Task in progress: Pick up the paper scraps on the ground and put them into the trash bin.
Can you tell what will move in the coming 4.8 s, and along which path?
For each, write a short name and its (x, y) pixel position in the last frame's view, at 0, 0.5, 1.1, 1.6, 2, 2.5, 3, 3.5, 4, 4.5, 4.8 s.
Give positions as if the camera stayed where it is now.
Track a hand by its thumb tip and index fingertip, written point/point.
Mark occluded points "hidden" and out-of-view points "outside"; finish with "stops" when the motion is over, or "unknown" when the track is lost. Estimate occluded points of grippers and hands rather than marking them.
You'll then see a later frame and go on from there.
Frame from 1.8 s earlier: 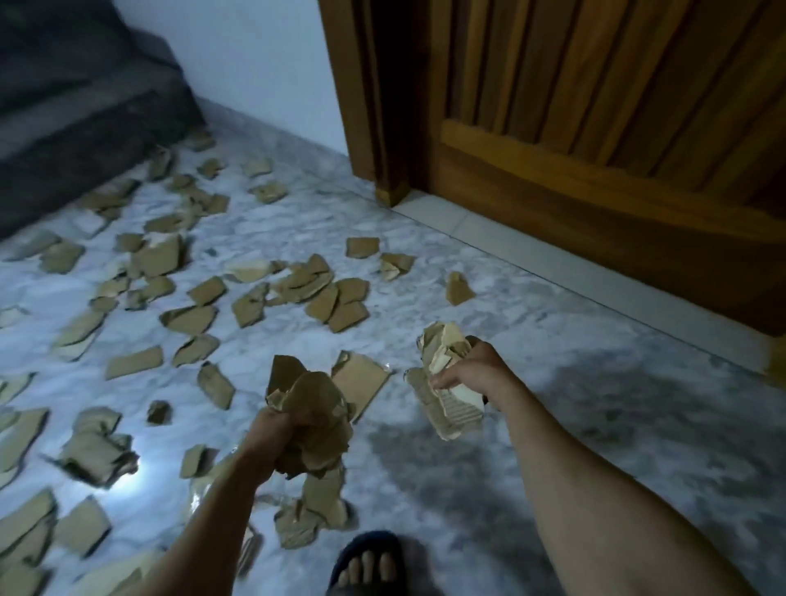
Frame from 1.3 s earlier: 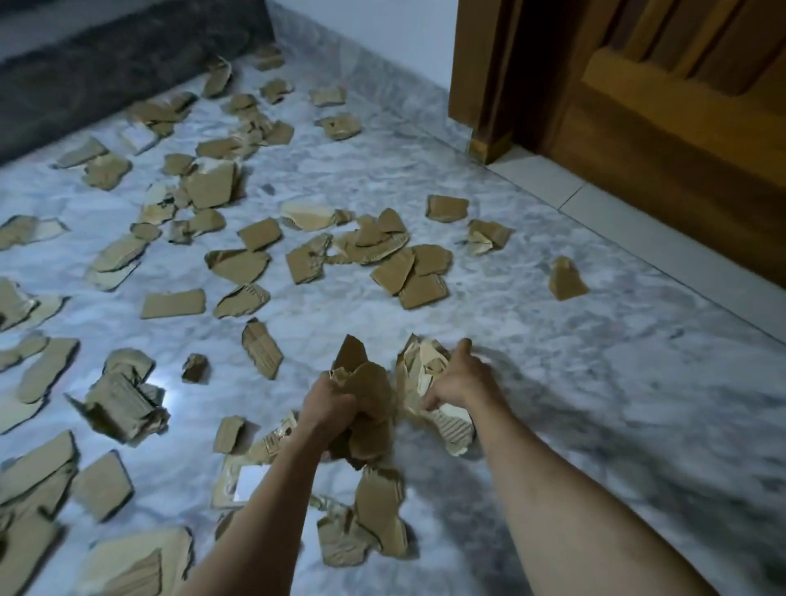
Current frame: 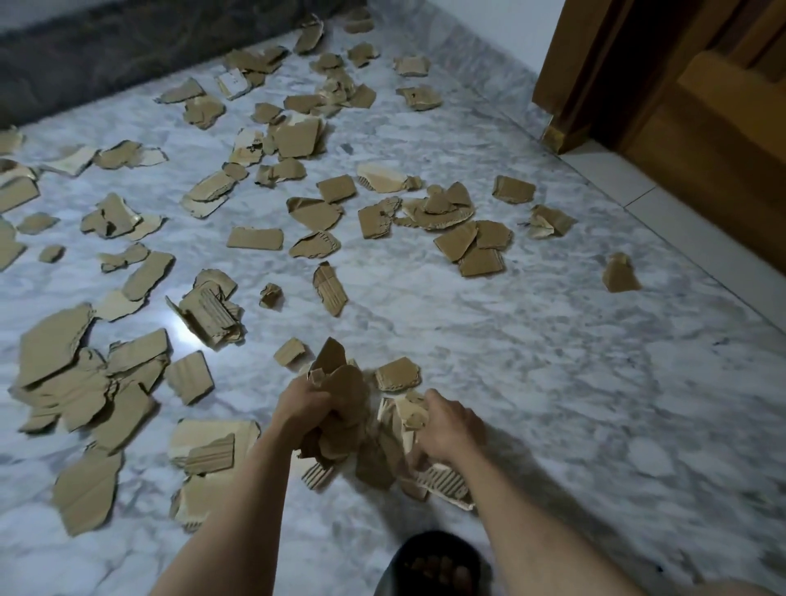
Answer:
bunch of brown cardboard scraps: (336, 406) (324, 472) (325, 470) (317, 478) (315, 486) (149, 483) (216, 484) (185, 473) (207, 467) (33, 508) (78, 502)
bunch of pale corrugated cardboard scraps: (418, 445) (390, 409) (411, 362) (368, 450) (368, 456) (312, 400) (281, 406) (304, 404) (296, 416) (193, 418) (177, 418)
left hand: (345, 409)/(336, 397) (323, 479)/(316, 429) (332, 473)/(297, 441) (336, 473)/(300, 459) (336, 480)/(285, 460) (176, 471)/(146, 461) (236, 487)/(203, 465) (199, 478)/(175, 448) (217, 464)/(186, 451) (50, 504)/(53, 504) (104, 492)/(85, 499)
right hand: (412, 461)/(426, 410) (389, 427)/(387, 348) (390, 372)/(413, 322) (372, 453)/(366, 412) (370, 463)/(370, 413) (286, 420)/(314, 333) (265, 424)/(274, 350) (284, 419)/(300, 379) (283, 429)/(286, 394) (175, 424)/(191, 378) (149, 438)/(186, 366)

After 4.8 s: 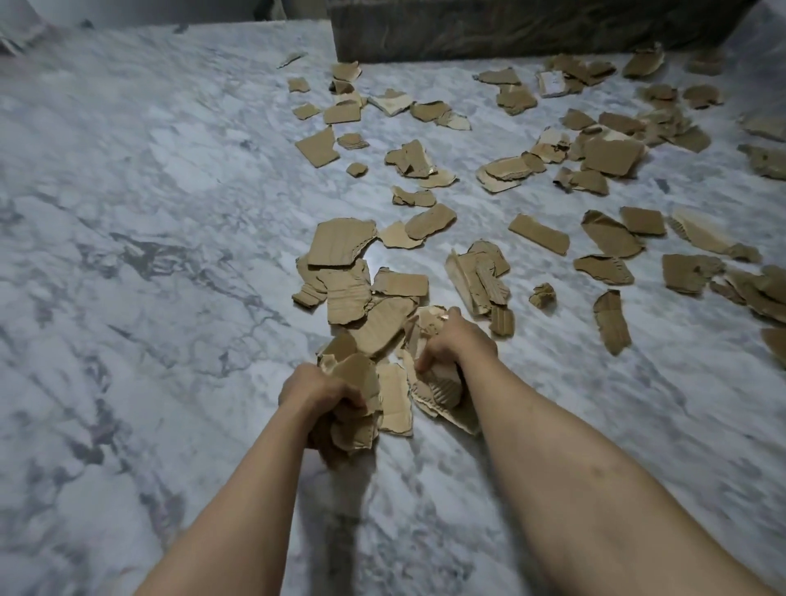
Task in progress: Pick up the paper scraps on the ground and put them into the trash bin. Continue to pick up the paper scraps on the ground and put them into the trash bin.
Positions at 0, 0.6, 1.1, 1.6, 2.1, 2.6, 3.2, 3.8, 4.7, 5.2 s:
bunch of brown cardboard scraps: (351, 396) (349, 395) (74, 290) hidden hidden hidden hidden hidden hidden hidden
bunch of pale corrugated cardboard scraps: (437, 369) (446, 371) (386, 212) hidden hidden hidden hidden hidden hidden hidden
bunch of tan and cream cardboard scraps: hidden hidden hidden hidden hidden hidden hidden hidden (358, 280) (359, 347)
left hand: (372, 400)/(341, 394) (363, 405)/(351, 388) (117, 257)/(152, 306) unknown
right hand: (411, 372)/(449, 322) (416, 373)/(441, 328) (325, 237)/(360, 185) unknown

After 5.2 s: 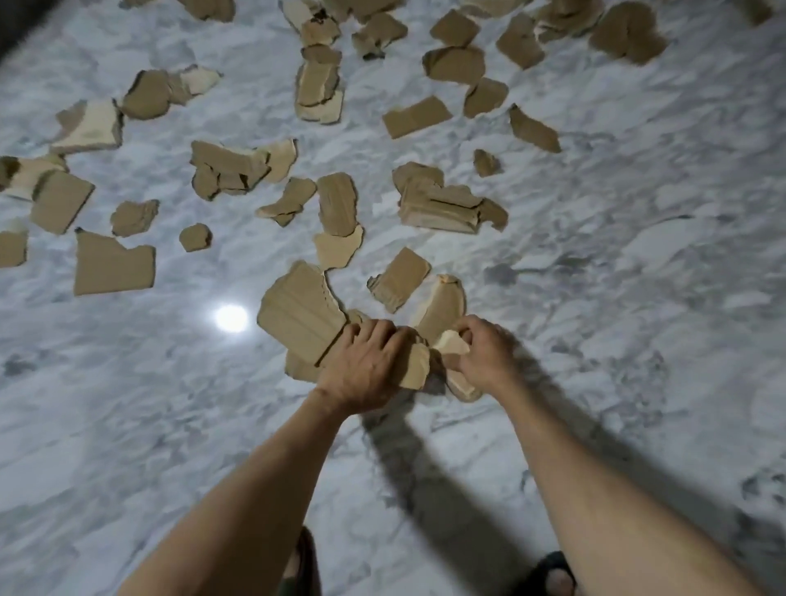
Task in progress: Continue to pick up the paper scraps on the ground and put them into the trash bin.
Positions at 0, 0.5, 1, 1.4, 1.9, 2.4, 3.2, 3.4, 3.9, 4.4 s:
stack of flat brown cardboard scraps: (317, 324) (306, 307) (314, 308) (274, 284) (331, 371) (341, 358) (335, 276) (348, 276) (338, 308) (348, 379)
bunch of tan and cream cardboard scraps: (452, 351) (447, 318) (471, 298) (451, 275) (397, 362) (397, 345) (397, 305) (451, 260) (434, 256) (444, 302)
left hand: (409, 378)/(409, 327) (355, 331)/(294, 303) (319, 315)/(264, 297) (269, 302)/(253, 288) (340, 391)/(313, 358) (341, 372)/(335, 348) (344, 261)/(325, 243) (357, 271)/(328, 241) (352, 309)/(340, 299) (353, 393)/(327, 367)
right hand: (444, 362)/(451, 335) (425, 308)/(468, 281) (464, 274)/(504, 263) (435, 258)/(479, 230) (377, 364)/(390, 311) (370, 337)/(379, 310) (374, 296)/(403, 254) (426, 252)/(449, 216) (429, 250)/(440, 228) (421, 313)/(427, 250)

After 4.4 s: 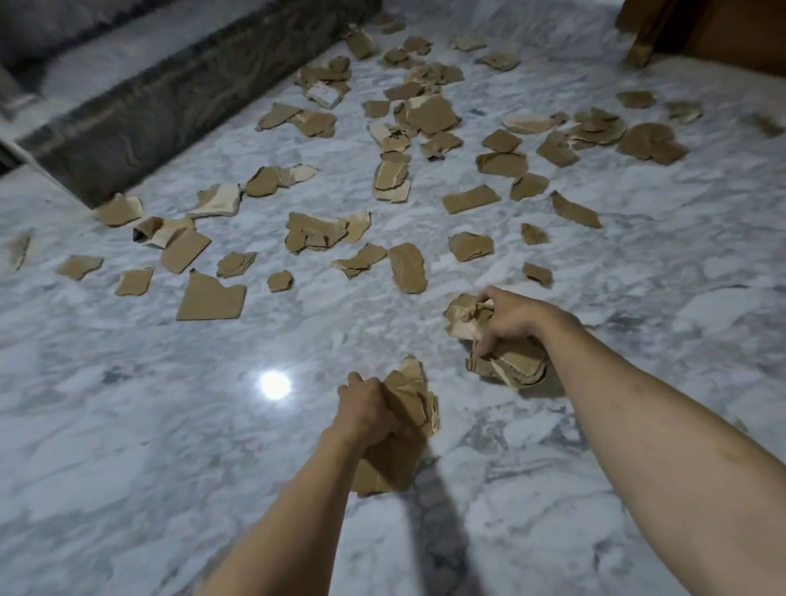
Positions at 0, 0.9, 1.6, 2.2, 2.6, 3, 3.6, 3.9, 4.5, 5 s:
stack of flat brown cardboard scraps: (395, 428) (418, 357) (423, 282) (426, 288) (432, 289) (426, 289) (380, 295) (384, 298) (456, 233) (479, 206)
bunch of tan and cream cardboard scraps: (497, 344) (502, 358) (528, 282) (525, 252) (493, 241) (483, 267) (503, 296) (502, 298) (554, 222) (593, 199)
left hand: (405, 429)/(380, 402) (434, 351)/(409, 338) (439, 272)/(408, 265) (440, 280)/(413, 273) (437, 276)/(414, 269) (430, 276)/(414, 272) (380, 276)/(331, 281) (384, 285)/(354, 294) (470, 212)/(448, 224) (482, 193)/(463, 195)
right hand: (476, 351)/(481, 299) (476, 368)/(497, 322) (508, 281)/(532, 248) (511, 249)/(540, 225) (483, 239)/(490, 205) (465, 269)/(484, 240) (485, 290)/(507, 265) (480, 292)/(506, 269) (524, 214)/(562, 212) (572, 194)/(596, 184)

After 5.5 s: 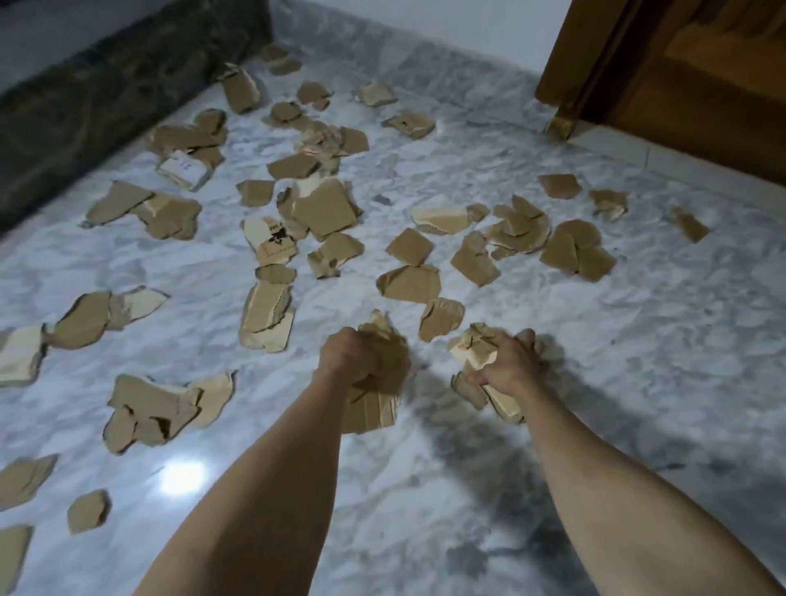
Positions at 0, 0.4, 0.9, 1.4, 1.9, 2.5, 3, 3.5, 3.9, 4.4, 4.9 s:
stack of flat brown cardboard scraps: (375, 374) (344, 396) (261, 423) (324, 381) (388, 307) (429, 286) (422, 273) (417, 276) (398, 274) (468, 235) (515, 245)
bunch of tan and cream cardboard scraps: (486, 372) (468, 392) (299, 542) (419, 382) (446, 330) (541, 283) (470, 264) (477, 215) (456, 231) (559, 226) (572, 255)
left hand: (373, 360)/(355, 349) (359, 386)/(332, 372) (263, 410)/(239, 406) (335, 368)/(315, 363) (404, 289)/(375, 269) (452, 275)/(419, 268) (434, 270)/(427, 239) (433, 276)/(410, 248) (408, 273)/(399, 258) (486, 230)/(470, 224) (547, 236)/(511, 214)
right hand: (467, 377)/(490, 341) (441, 397)/(464, 362) (306, 531)/(270, 498) (416, 393)/(420, 351) (456, 309)/(448, 291) (518, 288)/(539, 266) (458, 255)/(485, 237) (466, 219)/(487, 178) (451, 244)/(465, 210) (533, 232)/(557, 213) (554, 251)/(605, 231)

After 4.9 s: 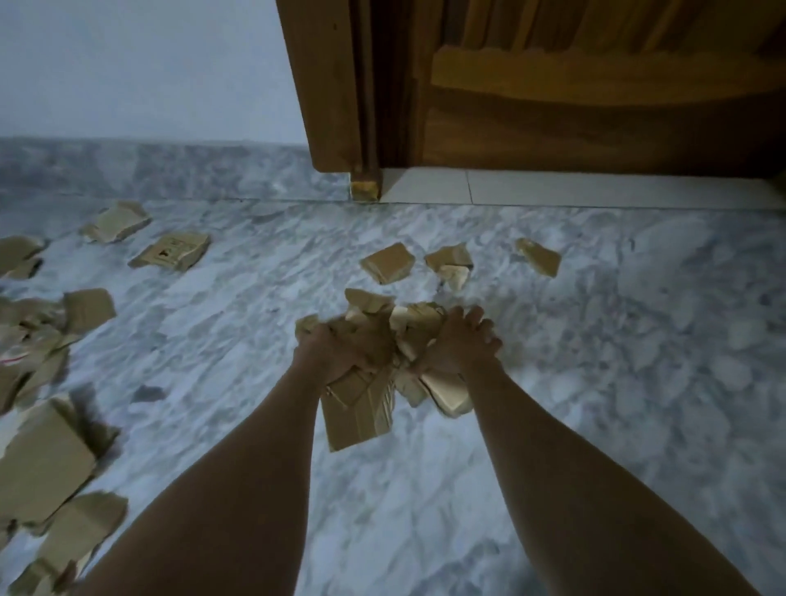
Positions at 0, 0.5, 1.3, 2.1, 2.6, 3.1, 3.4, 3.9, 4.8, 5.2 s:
stack of flat brown cardboard scraps: (356, 381) (365, 368) (373, 296) (401, 295) (346, 345) (338, 356) (279, 385) (226, 449) outside outside
bunch of tan and cream cardboard scraps: (432, 359) (462, 352) (458, 274) (531, 242) (535, 263) (443, 277) (400, 327) (379, 336) (60, 587) (62, 577)
left hand: (387, 362)/(340, 332) (389, 359)/(369, 340) (392, 288)/(368, 247) (429, 275)/(389, 272) (368, 327)/(315, 313) (357, 336)/(330, 335) (295, 361)/(276, 361) (235, 416)/(222, 411) outside outside
right hand: (407, 368)/(457, 309) (431, 367)/(464, 339) (455, 289)/(445, 228) (509, 249)/(522, 231) (520, 269)/(540, 244) (426, 283)/(440, 266) (390, 340)/(416, 292) (360, 356)/(377, 332) outside/(28, 531) outside/(51, 549)

